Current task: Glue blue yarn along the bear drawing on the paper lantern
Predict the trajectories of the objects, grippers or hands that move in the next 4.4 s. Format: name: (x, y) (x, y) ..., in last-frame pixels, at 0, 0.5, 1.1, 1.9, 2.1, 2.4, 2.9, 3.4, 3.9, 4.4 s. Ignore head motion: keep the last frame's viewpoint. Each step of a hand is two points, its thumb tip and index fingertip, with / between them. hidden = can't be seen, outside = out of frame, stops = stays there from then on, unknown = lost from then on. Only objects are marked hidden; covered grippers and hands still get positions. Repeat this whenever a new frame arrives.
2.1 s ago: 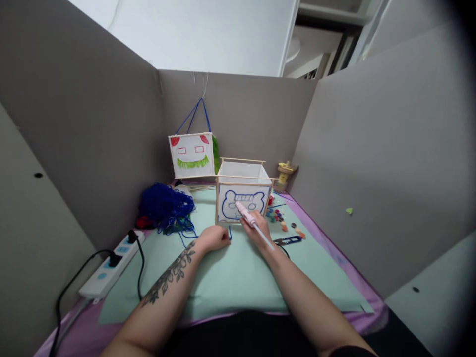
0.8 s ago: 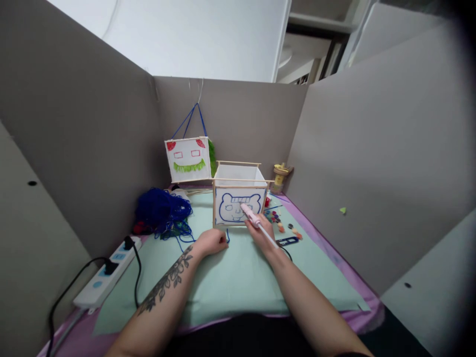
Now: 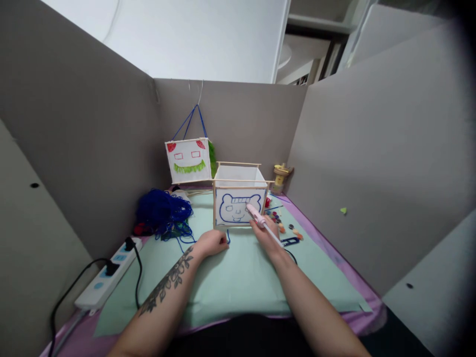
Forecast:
pink hot glue gun: (255, 214) (258, 214) (262, 212) (261, 212) (260, 212) (259, 213) (259, 214) (256, 215) (262, 214) (260, 251)
blue yarn strand: (228, 236) (228, 236) (228, 237) (228, 237) (229, 237) (229, 237) (229, 236) (229, 236) (228, 237) (220, 220)
left hand: (226, 246)/(223, 247) (226, 246)/(223, 246) (226, 246)/(223, 247) (226, 246)/(223, 247) (226, 246)/(223, 247) (226, 246)/(223, 247) (226, 246)/(223, 247) (226, 246)/(223, 247) (223, 243)/(221, 244) (218, 221)/(217, 223)
right hand: (252, 221)/(256, 224) (254, 219)/(256, 220) (257, 218)/(261, 220) (256, 217)/(259, 220) (256, 218)/(259, 222) (256, 219)/(258, 222) (257, 220)/(257, 222) (254, 222)/(254, 224) (255, 222)/(252, 222) (268, 257)/(256, 240)

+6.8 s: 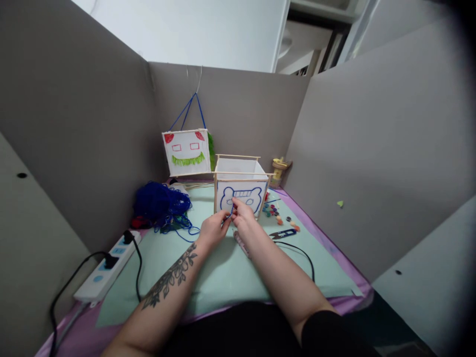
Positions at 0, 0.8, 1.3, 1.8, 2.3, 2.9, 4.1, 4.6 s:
pink hot glue gun: (241, 243) (248, 243) (257, 201) (252, 201) stops
right hand: (233, 198)/(236, 202) (260, 247)/(248, 236) (259, 209)/(254, 207) (255, 208)/(251, 204) (256, 210)/(252, 205) (257, 211)/(252, 208) (253, 214)/(250, 209) (253, 212)/(249, 207)

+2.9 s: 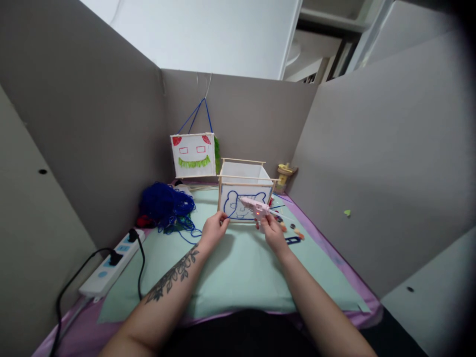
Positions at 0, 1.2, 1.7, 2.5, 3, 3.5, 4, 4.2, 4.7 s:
pink hot glue gun: (257, 207) (253, 210) (253, 208) (257, 207) (269, 210) (270, 217) (282, 203) (285, 200) (281, 200)
blue yarn strand: (233, 212) (235, 213) (234, 213) (233, 212) (225, 218) (240, 220) (250, 219) (252, 215) (252, 213)
left hand: (228, 220)/(228, 221) (232, 224)/(232, 221) (230, 223)/(230, 221) (230, 226)/(229, 222) (213, 233)/(213, 235) (242, 229)/(244, 229) (238, 225)/(241, 223) (237, 225)/(240, 222) (239, 228)/(243, 221)
right hand: (261, 217)/(256, 213) (257, 218)/(253, 214) (256, 217)/(253, 212) (260, 216)/(256, 212) (272, 219)/(267, 213) (255, 222)/(255, 220) (266, 207)/(265, 208) (269, 203)/(268, 203) (267, 205)/(268, 202)

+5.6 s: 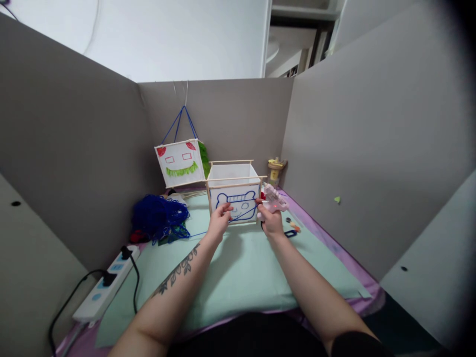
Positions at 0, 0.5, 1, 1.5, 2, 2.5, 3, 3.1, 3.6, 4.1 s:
pink hot glue gun: (271, 198) (272, 198) (271, 199) (271, 199) (272, 199) (272, 200) (271, 200) (271, 202) (274, 199) (265, 210)
blue yarn strand: (243, 214) (244, 214) (245, 214) (247, 212) (249, 211) (249, 211) (249, 213) (248, 216) (245, 196) (246, 190)
left hand: (230, 214)/(231, 204) (232, 215)/(232, 204) (235, 215)/(235, 204) (238, 215)/(239, 204) (241, 214)/(243, 202) (243, 214)/(244, 203) (251, 220)/(247, 210) (252, 225)/(246, 213) (240, 189)/(238, 195) (242, 177)/(239, 181)
right hand: (259, 204)/(260, 200) (259, 204)/(260, 200) (258, 205)/(259, 201) (258, 205)/(259, 201) (258, 205)/(259, 201) (258, 206)/(260, 201) (257, 207)/(257, 203) (256, 207)/(256, 205) (263, 205)/(262, 204) (263, 213)/(261, 210)

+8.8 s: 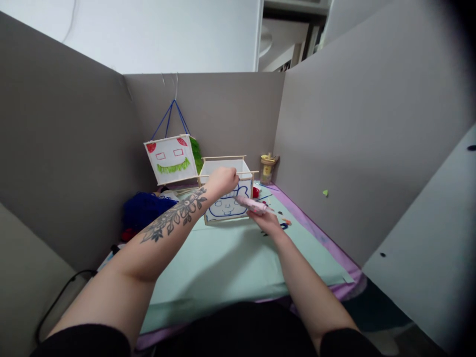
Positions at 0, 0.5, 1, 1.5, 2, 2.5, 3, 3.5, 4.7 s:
pink hot glue gun: (252, 205) (241, 247) (241, 250) (241, 250) (241, 250) (241, 250) (241, 250) (239, 249) (255, 198)
blue yarn strand: (237, 188) (233, 187) (234, 185) (234, 185) (235, 191) (235, 191) (213, 213) (195, 225) (196, 228)
dark blue thread snips: (281, 228) (281, 228) (275, 232) (269, 209) (249, 197) (245, 195) (256, 206) (256, 229) (256, 229)
left hand: (236, 176)/(233, 180) (225, 184)/(223, 189) (228, 178)/(225, 183) (227, 179)/(225, 183) (227, 189)/(226, 195) (228, 192)/(226, 197) (217, 200)/(214, 204) (189, 211)/(186, 216) (192, 213)/(190, 219)
right hand: (248, 213)/(248, 208) (255, 245)/(243, 232) (281, 236)/(277, 232) (271, 209)/(267, 206) (248, 199)/(250, 195) (246, 197)/(247, 194) (255, 208)/(254, 204) (256, 255)/(243, 238) (256, 208)/(257, 210)

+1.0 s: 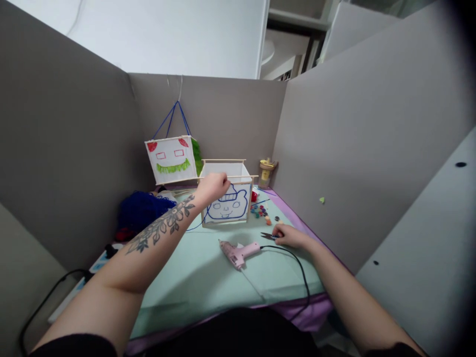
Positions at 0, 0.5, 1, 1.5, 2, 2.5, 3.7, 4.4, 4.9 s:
pink hot glue gun: (238, 254) (238, 254) (238, 254) (238, 254) (238, 254) (237, 253) (254, 202) (254, 201) (255, 206)
blue yarn strand: (234, 188) (234, 188) (234, 194) (234, 194) (212, 216) (193, 227) stops
dark blue thread snips: (271, 237) (268, 213) (249, 201) (245, 199) (255, 210) (256, 233) stops
left hand: (228, 181)/(225, 185) (227, 181)/(225, 186) (227, 192)/(225, 197) (228, 195)/(225, 200) (216, 202)/(213, 207) (187, 212)/(184, 217) (190, 215)/(187, 220) stops
right hand: (277, 241)/(274, 237) (269, 214)/(265, 210) (246, 202)/(249, 199) (244, 200)/(246, 198) (253, 212)/(252, 208) (252, 259)/(240, 241) (254, 212)/(255, 214) (252, 210)/(254, 212) (254, 216)/(255, 220)

